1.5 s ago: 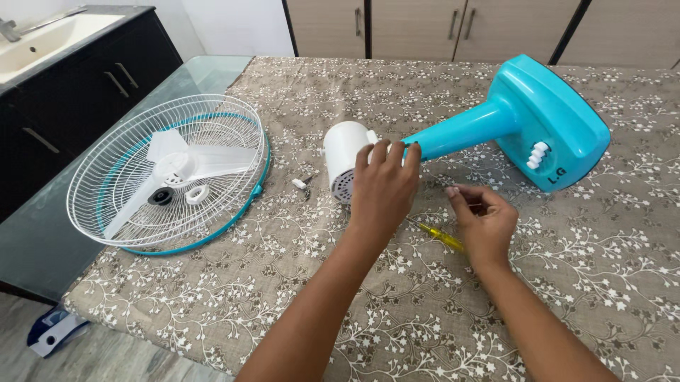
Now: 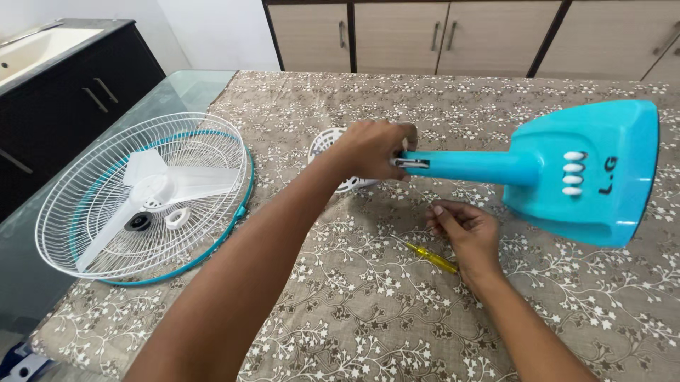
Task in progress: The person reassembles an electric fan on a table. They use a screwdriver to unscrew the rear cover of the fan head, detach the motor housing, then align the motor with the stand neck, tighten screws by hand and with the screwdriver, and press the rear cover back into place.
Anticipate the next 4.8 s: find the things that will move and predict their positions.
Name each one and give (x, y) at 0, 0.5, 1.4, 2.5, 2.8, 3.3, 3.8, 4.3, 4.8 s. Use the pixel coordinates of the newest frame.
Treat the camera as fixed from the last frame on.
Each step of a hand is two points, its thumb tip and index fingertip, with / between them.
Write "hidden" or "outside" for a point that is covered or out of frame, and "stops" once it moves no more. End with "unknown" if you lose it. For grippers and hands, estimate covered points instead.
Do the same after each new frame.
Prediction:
turquoise fan stand with white motor: (499, 168) (502, 157) (534, 170) (537, 169) (537, 168) (540, 167) stops
small metal nut: hidden hidden hidden (463, 212) (466, 218) (471, 227) (461, 211) (451, 196) (452, 190)
left hand: (405, 181)/(409, 148) (419, 164)/(417, 143) (434, 185)/(440, 155) (437, 184)/(442, 151) (437, 186)/(441, 153) (439, 186)/(443, 152) (445, 184)/(445, 156) (456, 177)/(442, 157) (459, 177)/(438, 159)
right hand: (438, 212)/(434, 206) (451, 208)/(442, 188) (475, 162)/(469, 171) (464, 215)/(457, 191) (454, 212)/(450, 202) (482, 220)/(476, 210) (468, 231)/(467, 223) (451, 202)/(455, 195) (448, 190)/(455, 183)

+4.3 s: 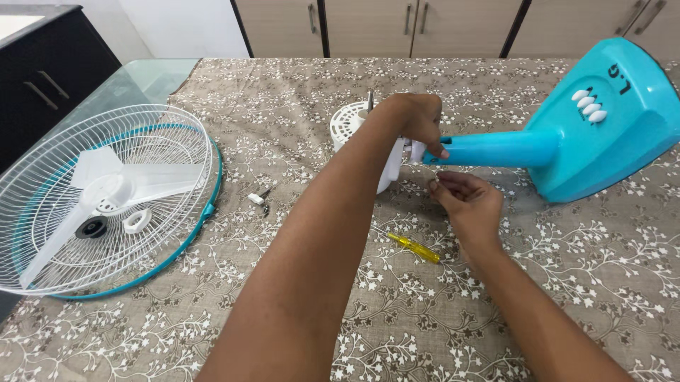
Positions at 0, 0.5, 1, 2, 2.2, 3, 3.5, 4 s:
small metal nut: (435, 180) (435, 174) (436, 168) stops
right hand: (434, 187)/(438, 179) (430, 174)/(438, 167) (433, 170)/(440, 166) (432, 165)/(435, 173) stops

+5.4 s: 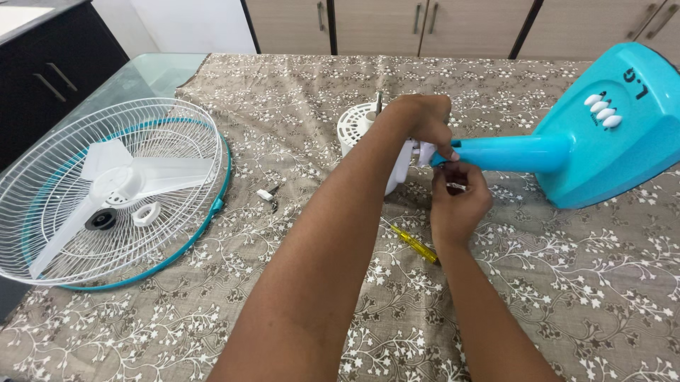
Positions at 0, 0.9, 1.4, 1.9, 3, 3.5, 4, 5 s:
right hand: (438, 169)/(447, 168) (415, 207)/(418, 195) (414, 205)/(421, 195) (444, 170)/(447, 167) (441, 167)/(443, 173) (437, 171)/(447, 169) stops

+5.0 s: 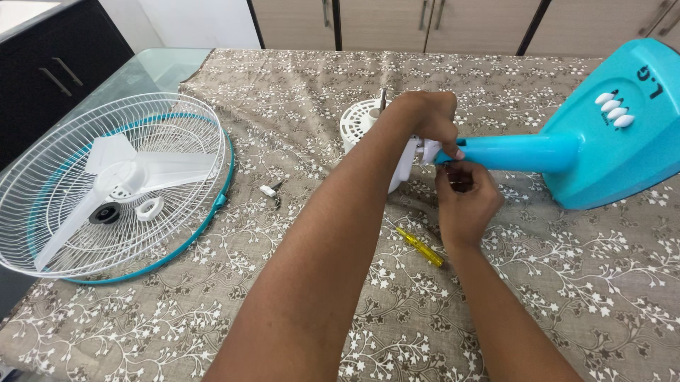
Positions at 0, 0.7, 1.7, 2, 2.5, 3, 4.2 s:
right hand: (441, 168)/(451, 168) (441, 170)/(449, 167) (445, 170)/(452, 165) (448, 169)/(451, 171) (429, 208)/(433, 193) (436, 191)/(437, 183) (445, 167)/(451, 167)

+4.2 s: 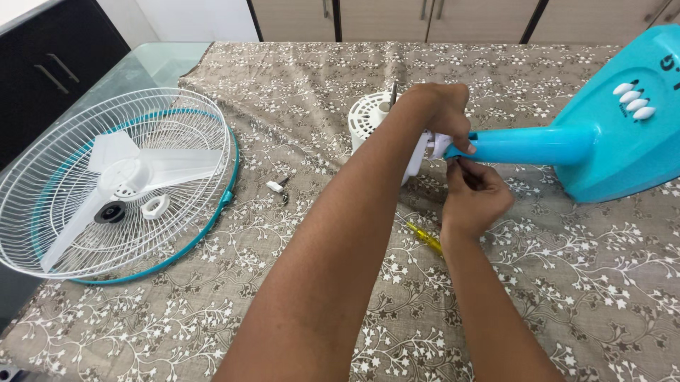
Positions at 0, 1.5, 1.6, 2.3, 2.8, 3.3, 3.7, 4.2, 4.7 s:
right hand: (454, 161)/(459, 161) (454, 158)/(454, 164) (453, 159)/(453, 165) (458, 155)/(447, 170) (451, 166)/(457, 162) (450, 162)/(457, 163) (451, 161)/(456, 166) (446, 163)/(457, 164) (455, 155)/(437, 167)

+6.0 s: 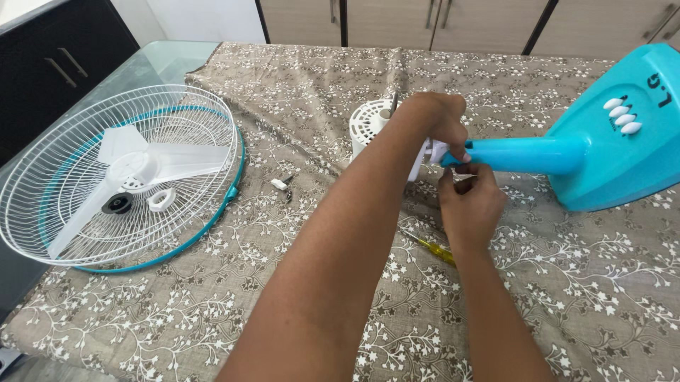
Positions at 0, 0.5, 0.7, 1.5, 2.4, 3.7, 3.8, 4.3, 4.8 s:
right hand: (446, 172)/(459, 171) (446, 171)/(457, 172) (449, 170)/(459, 173) (448, 169)/(455, 173) (446, 172)/(458, 173) (451, 165)/(439, 177) (453, 168)/(440, 175) (453, 172)/(456, 180) (450, 166)/(442, 175)

